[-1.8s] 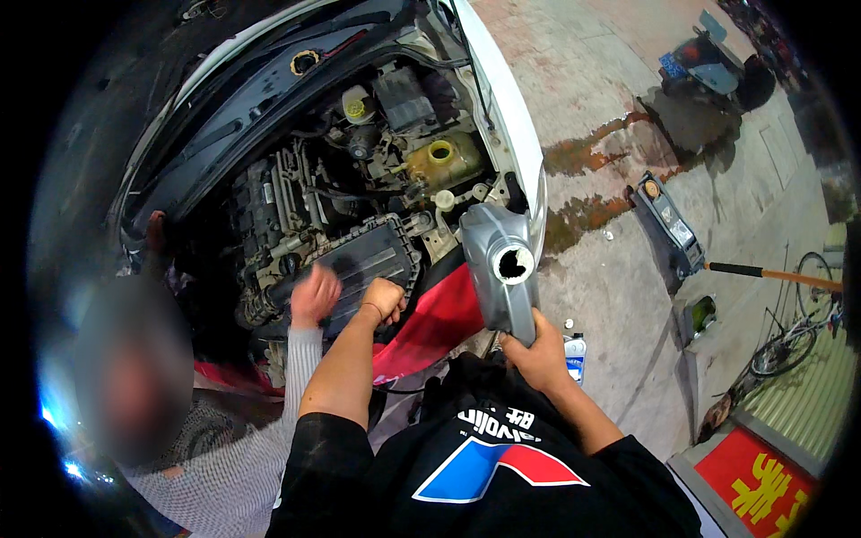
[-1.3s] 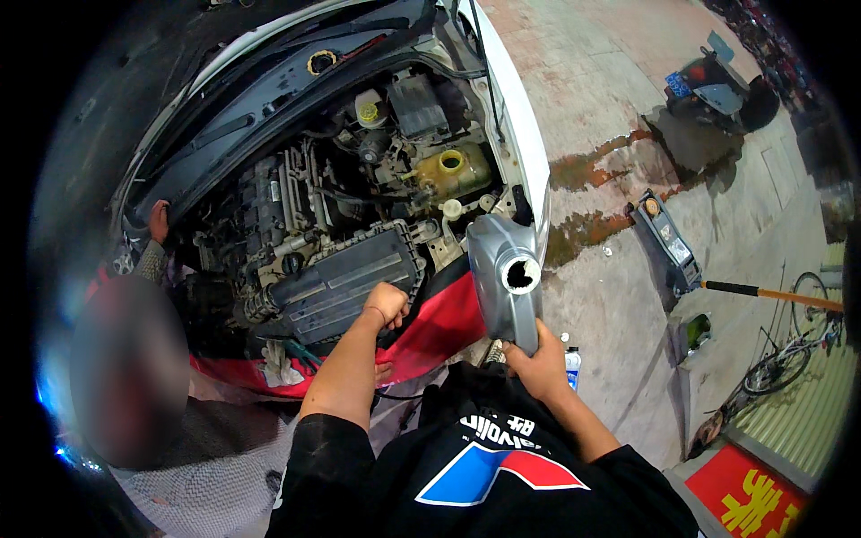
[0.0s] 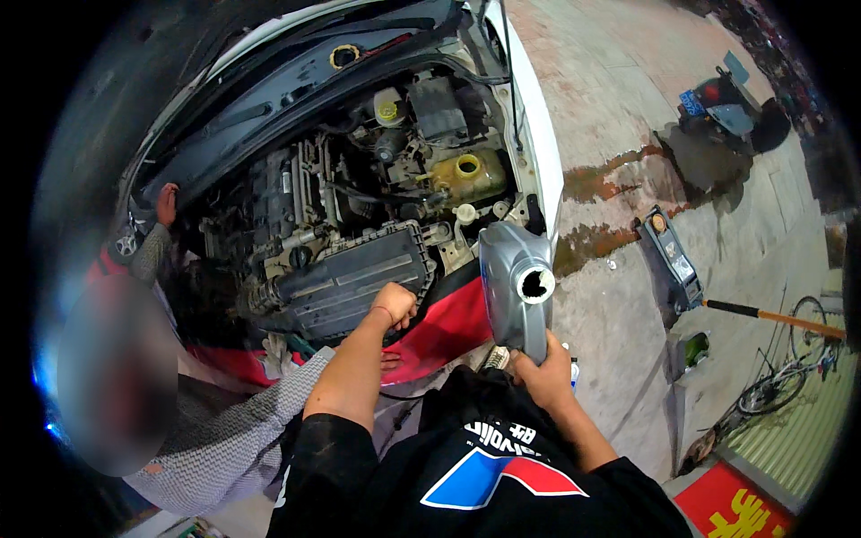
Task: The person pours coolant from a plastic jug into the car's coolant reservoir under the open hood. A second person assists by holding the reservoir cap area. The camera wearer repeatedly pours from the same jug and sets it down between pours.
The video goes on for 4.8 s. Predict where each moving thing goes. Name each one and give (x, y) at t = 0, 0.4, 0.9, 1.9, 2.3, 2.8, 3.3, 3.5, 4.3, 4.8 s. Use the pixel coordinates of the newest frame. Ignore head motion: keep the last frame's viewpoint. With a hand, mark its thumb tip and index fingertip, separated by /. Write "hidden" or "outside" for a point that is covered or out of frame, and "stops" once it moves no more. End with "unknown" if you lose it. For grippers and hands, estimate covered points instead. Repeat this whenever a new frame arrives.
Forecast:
open grey coolant jug with blue label: (517, 286) (511, 286) (508, 285) (538, 260) (520, 251) (512, 241) stops
left hand: (413, 306)/(413, 316) (412, 308)/(414, 317) (529, 364)/(511, 343) (512, 286)/(508, 269) (476, 235)/(470, 239) (460, 215)/(455, 221) (460, 216)/(455, 223) (460, 214)/(456, 222) (460, 215)/(461, 220) (459, 214)/(464, 219)
right hand: (514, 352)/(521, 344) (507, 352)/(517, 343) (513, 323)/(530, 339) (576, 262)/(552, 250) (576, 264)/(551, 250) (574, 259)/(550, 246) (578, 263)/(554, 252) stops

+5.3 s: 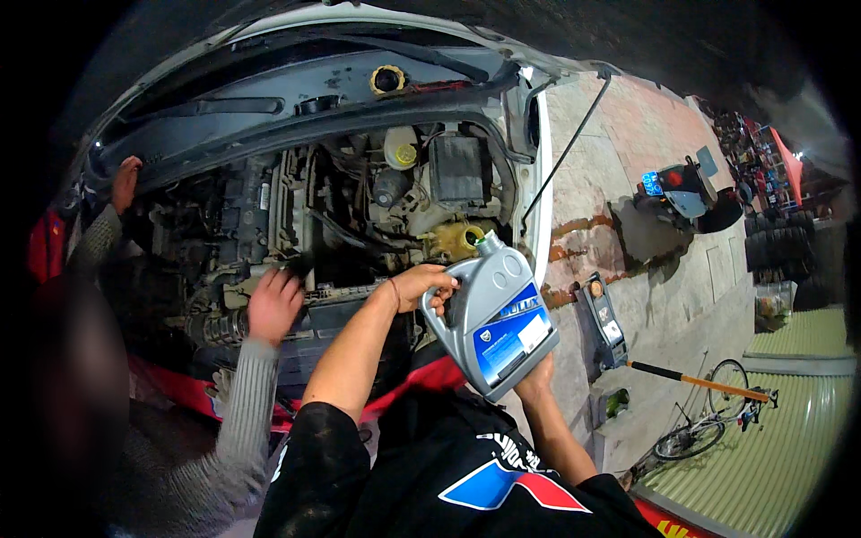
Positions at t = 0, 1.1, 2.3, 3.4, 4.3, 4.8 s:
open grey coolant jug with blue label: (495, 316) (497, 318) (497, 320) (552, 353) (555, 434) (542, 428)
left hand: (456, 284)/(456, 288) (456, 283)/(456, 289) (456, 282)/(455, 289) (554, 401)/(549, 370) (526, 431)/(529, 422) (420, 344)/(425, 321)
right hand: (547, 337)/(528, 323) (548, 340)/(530, 325) (547, 343)/(530, 329) (553, 353)/(537, 346) (544, 443)/(540, 442) (538, 436)/(536, 437)

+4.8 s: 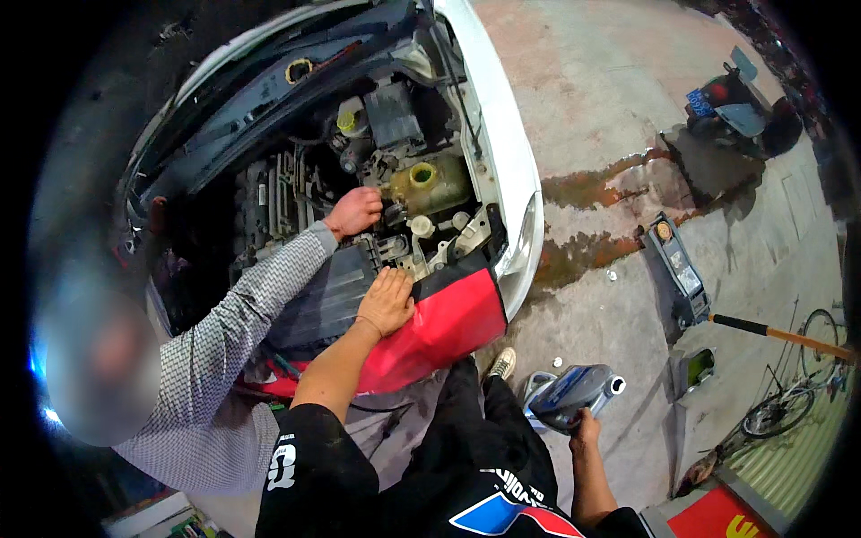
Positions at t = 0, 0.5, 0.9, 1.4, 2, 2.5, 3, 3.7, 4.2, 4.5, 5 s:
open grey coolant jug with blue label: (574, 397) (557, 377) (557, 360) (593, 352) (586, 346) (585, 337) (578, 338) stops
left hand: (408, 300)/(409, 274) (400, 305)/(402, 286) (381, 298)/(384, 273) (373, 303)/(370, 274) (388, 312)/(387, 286) (402, 308)/(401, 283) (399, 302)/(400, 276) (420, 311)/(415, 285) (413, 306)/(412, 279) (421, 302)/(417, 278) (421, 300)/(417, 278)
right hand: (582, 407)/(581, 408) (559, 389)/(553, 391) (560, 366)/(558, 367) (591, 354)/(589, 355) (595, 348)/(586, 352) (574, 344)/(575, 346) (562, 365)/(562, 366) (467, 164)/(465, 160) (468, 159)/(470, 154) (469, 151)/(470, 140) (473, 153)/(474, 144)

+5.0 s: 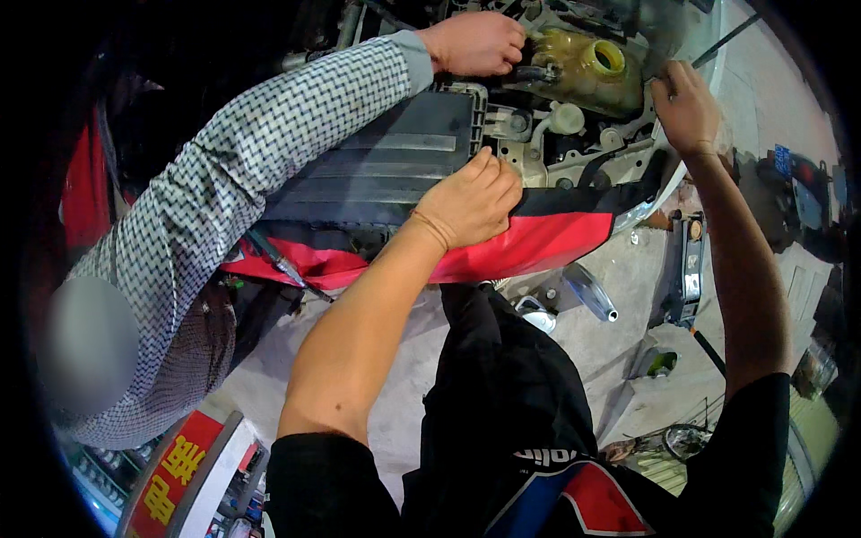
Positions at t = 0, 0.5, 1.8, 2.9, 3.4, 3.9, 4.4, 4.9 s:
left hand: (503, 209)/(512, 178) (501, 214)/(510, 179) (503, 214)/(513, 179) (503, 211)/(513, 178) (506, 209)/(517, 177) (489, 202)/(503, 173) (535, 250)/(555, 229) (583, 296)/(586, 285)
right hand: (660, 79)/(664, 69) (659, 78)/(663, 69) (660, 80)/(665, 73) (658, 78)/(662, 71) (663, 80)/(668, 74) (699, 114)/(697, 106) (545, 409)/(538, 411) (473, 443)/(468, 440)

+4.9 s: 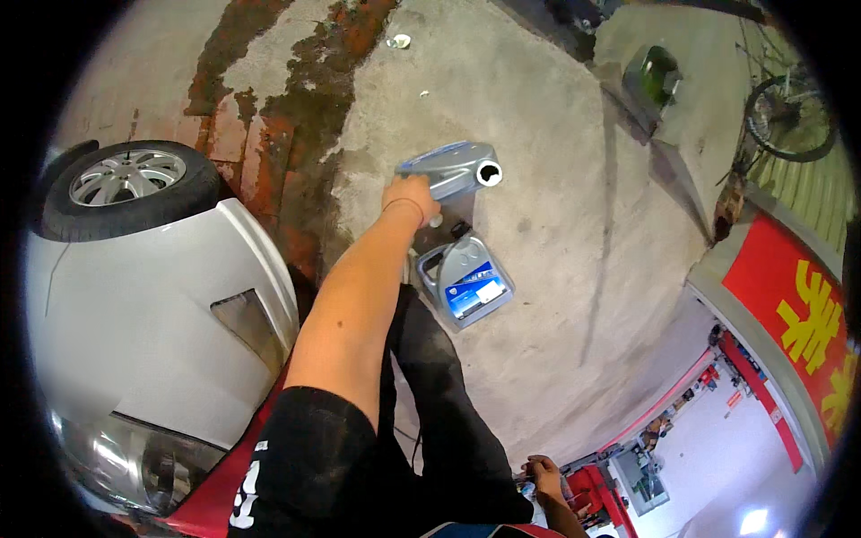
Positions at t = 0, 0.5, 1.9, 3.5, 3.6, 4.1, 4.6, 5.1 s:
open grey coolant jug with blue label: (448, 171) (431, 259) outside (129, 529) (131, 530) (132, 536) hidden hidden
left hand: (436, 207)/(426, 186) (433, 350)/(418, 328) unknown
right hand: (531, 460)/(527, 458) (556, 417)/(552, 414) unknown

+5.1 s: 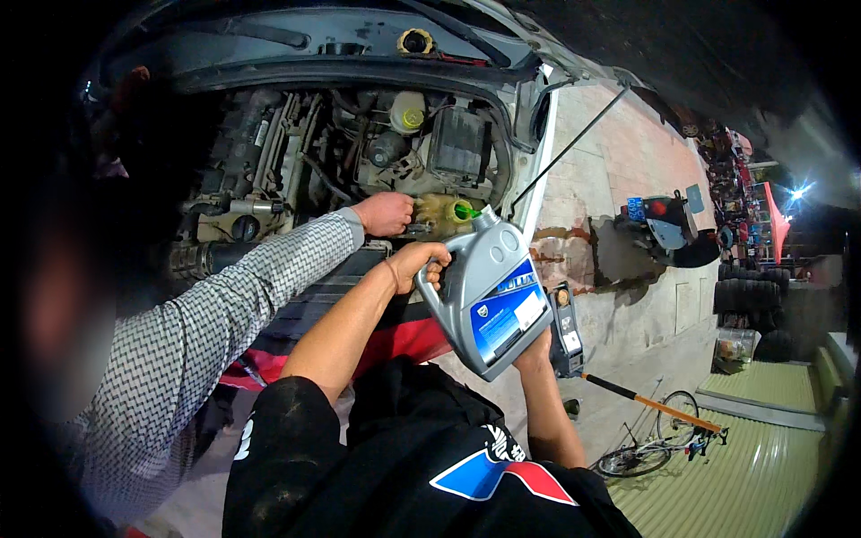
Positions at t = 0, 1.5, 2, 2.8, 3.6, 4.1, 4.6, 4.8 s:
open grey coolant jug with blue label: (491, 295) (480, 381) (470, 376) stops
left hand: (449, 257)/(441, 261) (405, 357)/(411, 347) (382, 345)/(379, 340) (404, 343)/(404, 340) (361, 340)/(360, 338) stops
right hand: (543, 307)/(520, 293) (475, 388)/(474, 387) (475, 375)/(468, 373) (513, 262)/(513, 256) (489, 253)/(491, 247) stops

